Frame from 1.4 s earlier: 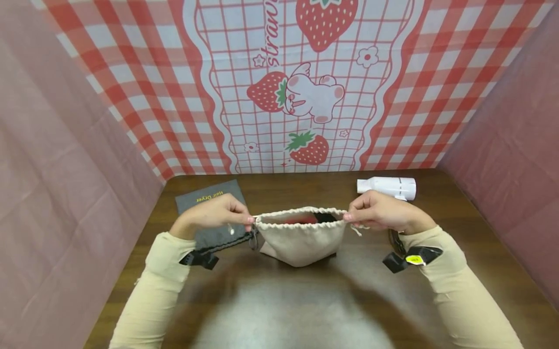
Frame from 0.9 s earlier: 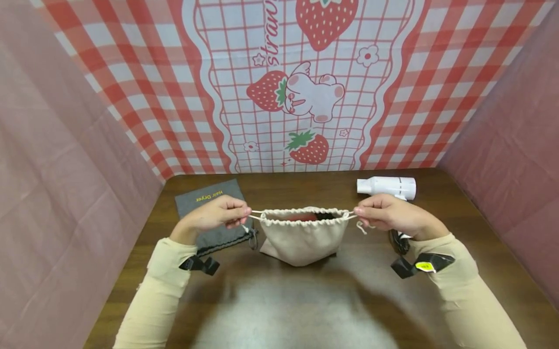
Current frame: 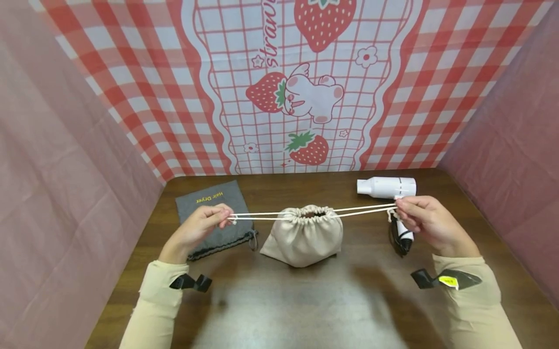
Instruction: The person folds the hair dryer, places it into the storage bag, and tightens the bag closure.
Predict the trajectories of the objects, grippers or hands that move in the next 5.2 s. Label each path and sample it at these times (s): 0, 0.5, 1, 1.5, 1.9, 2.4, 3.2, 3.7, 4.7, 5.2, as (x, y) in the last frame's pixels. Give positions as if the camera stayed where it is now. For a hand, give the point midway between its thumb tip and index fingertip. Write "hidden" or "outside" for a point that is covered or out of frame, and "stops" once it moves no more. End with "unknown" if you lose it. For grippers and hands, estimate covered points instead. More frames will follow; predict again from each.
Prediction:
beige drawstring bag: (305, 238) (305, 240) (305, 239) (305, 240) (307, 244) (308, 246) (310, 268) (303, 228) (329, 212) (326, 214)
left hand: (233, 220) (231, 218) (229, 212) (232, 203) (233, 205) (235, 212) (257, 261) (263, 227) (312, 208) (313, 209)
right hand: (403, 210) (402, 207) (403, 202) (408, 201) (420, 200) (417, 201) (377, 257) (375, 234) (403, 217) (372, 234)

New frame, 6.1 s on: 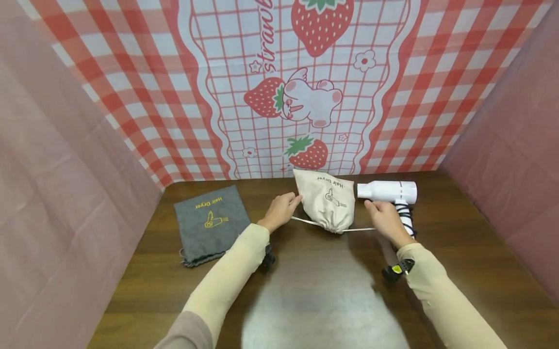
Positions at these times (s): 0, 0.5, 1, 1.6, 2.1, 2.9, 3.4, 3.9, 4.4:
left hand: (301, 202) (293, 203) (293, 209) (284, 215) (283, 217) (316, 189) (345, 185) (366, 191) (370, 196)
right hand: (375, 208) (374, 203) (377, 206) (387, 207) (382, 211) (389, 208) (398, 208) (407, 209) (403, 220)

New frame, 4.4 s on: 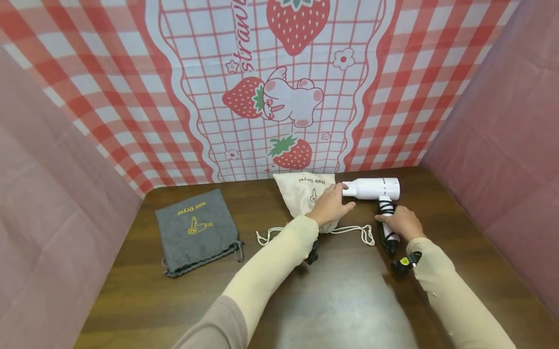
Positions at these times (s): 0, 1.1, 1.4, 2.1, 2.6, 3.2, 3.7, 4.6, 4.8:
white hair dryer with black cord: (379, 192) (378, 197) (380, 194) (363, 191) (353, 194) (337, 194) (321, 196) (294, 201) (285, 202)
left hand: (355, 194) (360, 195) (359, 194) (349, 188) (344, 198) (330, 197) (313, 200) (288, 205) (279, 205)
right hand: (388, 217) (391, 223) (392, 220) (381, 218) (376, 222) (362, 216) (347, 217) (322, 221) (315, 223)

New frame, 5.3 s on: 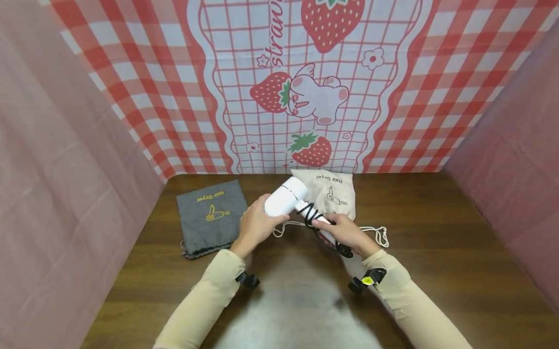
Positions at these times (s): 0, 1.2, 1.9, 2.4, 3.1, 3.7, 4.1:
white hair dryer with black cord: (293, 202) (287, 219) (281, 231) (282, 229) (286, 233) (294, 233) (296, 234)
right hand: (321, 225) (321, 238) (318, 243) (318, 244) (320, 246) (318, 236) (317, 234)

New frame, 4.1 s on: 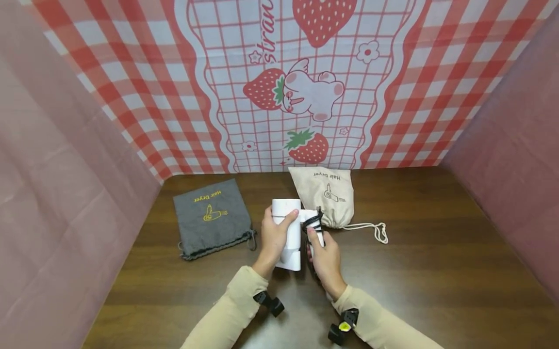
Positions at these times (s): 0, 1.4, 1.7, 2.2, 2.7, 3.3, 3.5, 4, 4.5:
right hand: (315, 232) (310, 230) (307, 226) (309, 225) (311, 227) (314, 223) (314, 227) (312, 218) (314, 216)

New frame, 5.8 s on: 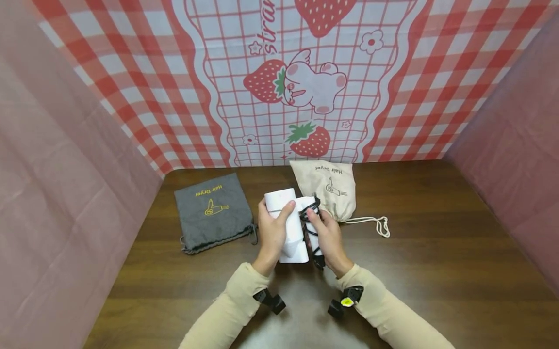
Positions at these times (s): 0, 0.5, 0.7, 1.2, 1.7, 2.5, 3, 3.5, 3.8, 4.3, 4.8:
left hand: (288, 197) (289, 198) (285, 194) (274, 194) (278, 199) (278, 207) (254, 209) (232, 214) (230, 224) (233, 233) (231, 230)
right hand: (313, 212) (315, 214) (317, 210) (311, 217) (314, 219) (318, 222) (324, 219) (327, 221) stops

